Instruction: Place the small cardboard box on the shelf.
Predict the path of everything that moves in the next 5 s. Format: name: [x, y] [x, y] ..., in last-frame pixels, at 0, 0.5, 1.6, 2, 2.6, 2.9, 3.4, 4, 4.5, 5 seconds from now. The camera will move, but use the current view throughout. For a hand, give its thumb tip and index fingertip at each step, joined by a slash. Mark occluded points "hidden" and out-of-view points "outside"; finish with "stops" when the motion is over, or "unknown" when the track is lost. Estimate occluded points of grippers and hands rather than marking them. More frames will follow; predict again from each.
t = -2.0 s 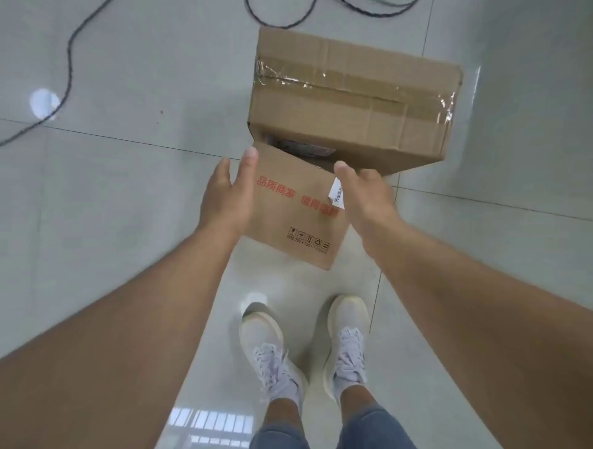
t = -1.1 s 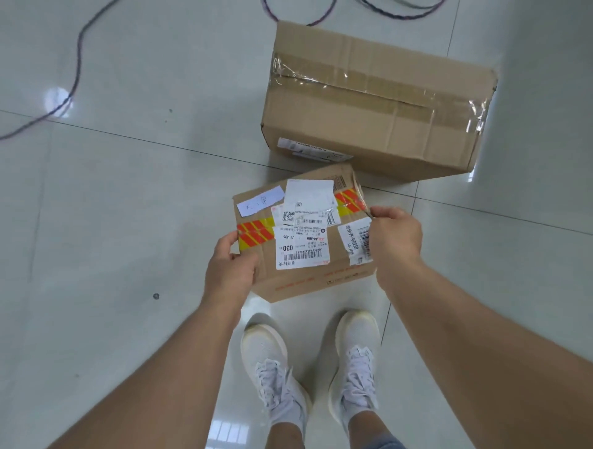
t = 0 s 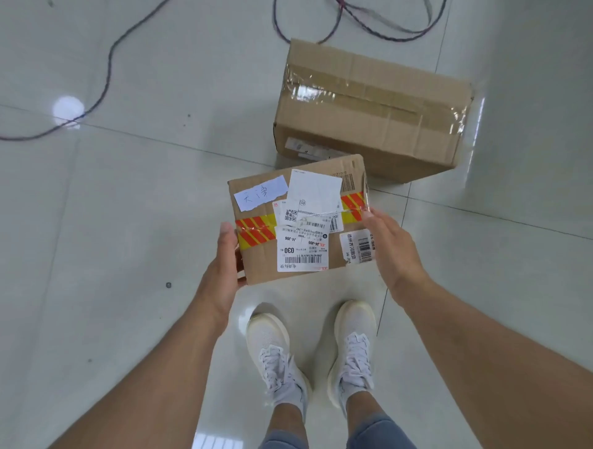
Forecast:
small cardboard box with striped tape: [302, 220] [321, 180] [457, 221] outside outside outside outside outside outside outside
left hand: [230, 217]/[269, 228] [179, 199]/[281, 181] unknown
right hand: [367, 211]/[355, 212] [487, 183]/[418, 209] unknown

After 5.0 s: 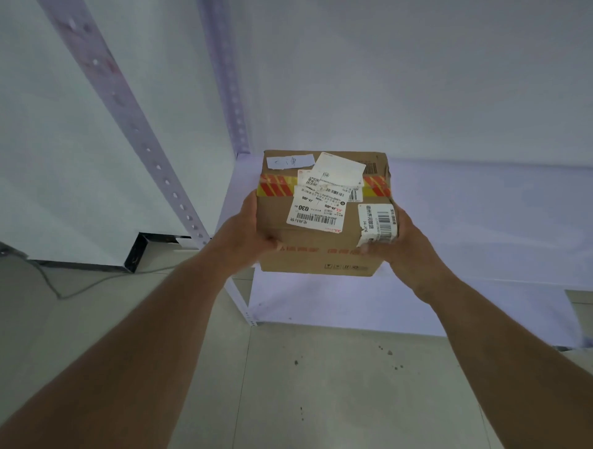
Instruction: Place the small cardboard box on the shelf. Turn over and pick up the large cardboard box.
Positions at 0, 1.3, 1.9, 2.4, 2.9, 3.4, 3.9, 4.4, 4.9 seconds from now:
small cardboard box with striped tape: [324, 213] [321, 195] [336, 185] [336, 185] hidden hidden hidden hidden hidden
left hand: [282, 240]/[265, 189] [287, 220]/[252, 161] [109, 356]/[129, 322] unknown
right hand: [358, 257]/[359, 208] [362, 224]/[381, 193] [234, 299]/[246, 282] unknown

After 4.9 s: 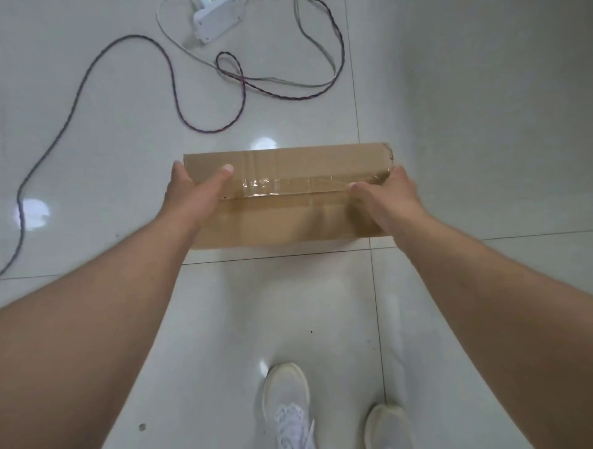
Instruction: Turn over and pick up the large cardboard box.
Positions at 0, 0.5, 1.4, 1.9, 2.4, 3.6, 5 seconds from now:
large cardboard box: [289, 196] [301, 239] [301, 259] [301, 244] [299, 250] [301, 236] [302, 238]
left hand: [230, 162]/[184, 161] [197, 196]/[188, 212] [235, 258]/[220, 254] [201, 235]/[193, 259] [219, 266]/[207, 276] [213, 300]/[207, 288] [223, 293]/[207, 286]
right hand: [344, 180]/[376, 170] [388, 180]/[408, 205] [371, 249]/[386, 242] [407, 221]/[414, 238] [388, 259]/[398, 267] [383, 287]/[379, 280] [382, 270]/[397, 255]

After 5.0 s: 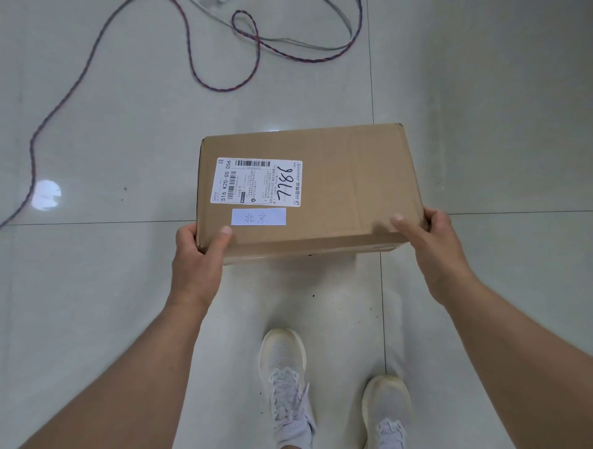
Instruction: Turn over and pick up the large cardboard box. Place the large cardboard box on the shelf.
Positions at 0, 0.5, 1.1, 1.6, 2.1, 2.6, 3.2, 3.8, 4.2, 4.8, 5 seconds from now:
large cardboard box: [309, 193] [329, 178] hidden hidden hidden hidden hidden hidden hidden hidden hidden
left hand: [228, 228]/[211, 224] [219, 224]/[198, 198] unknown
right hand: [392, 216]/[408, 205] [443, 207]/[459, 197] unknown

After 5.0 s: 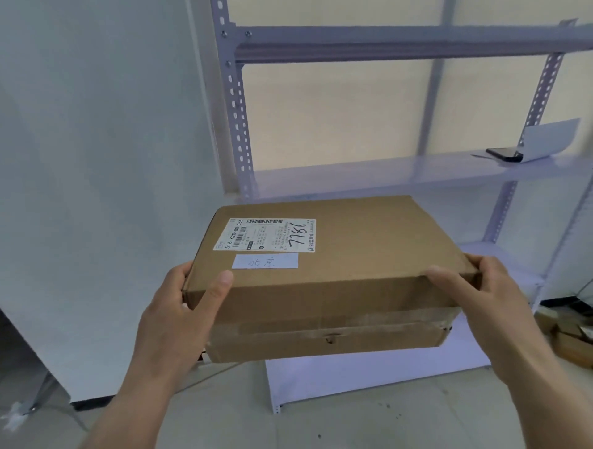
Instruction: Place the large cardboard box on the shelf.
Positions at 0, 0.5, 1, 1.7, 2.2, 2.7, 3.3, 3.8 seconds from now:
large cardboard box: [326, 277] [358, 222] [348, 156] [337, 154] [331, 152] stops
left hand: [222, 271]/[212, 260] [277, 208]/[265, 207] [303, 155]/[283, 139] [301, 153]/[279, 140] [297, 157]/[274, 145] stops
right hand: [427, 265]/[446, 253] [432, 222]/[455, 203] [409, 152]/[425, 137] [377, 147]/[387, 135] [368, 154]/[375, 144] stops

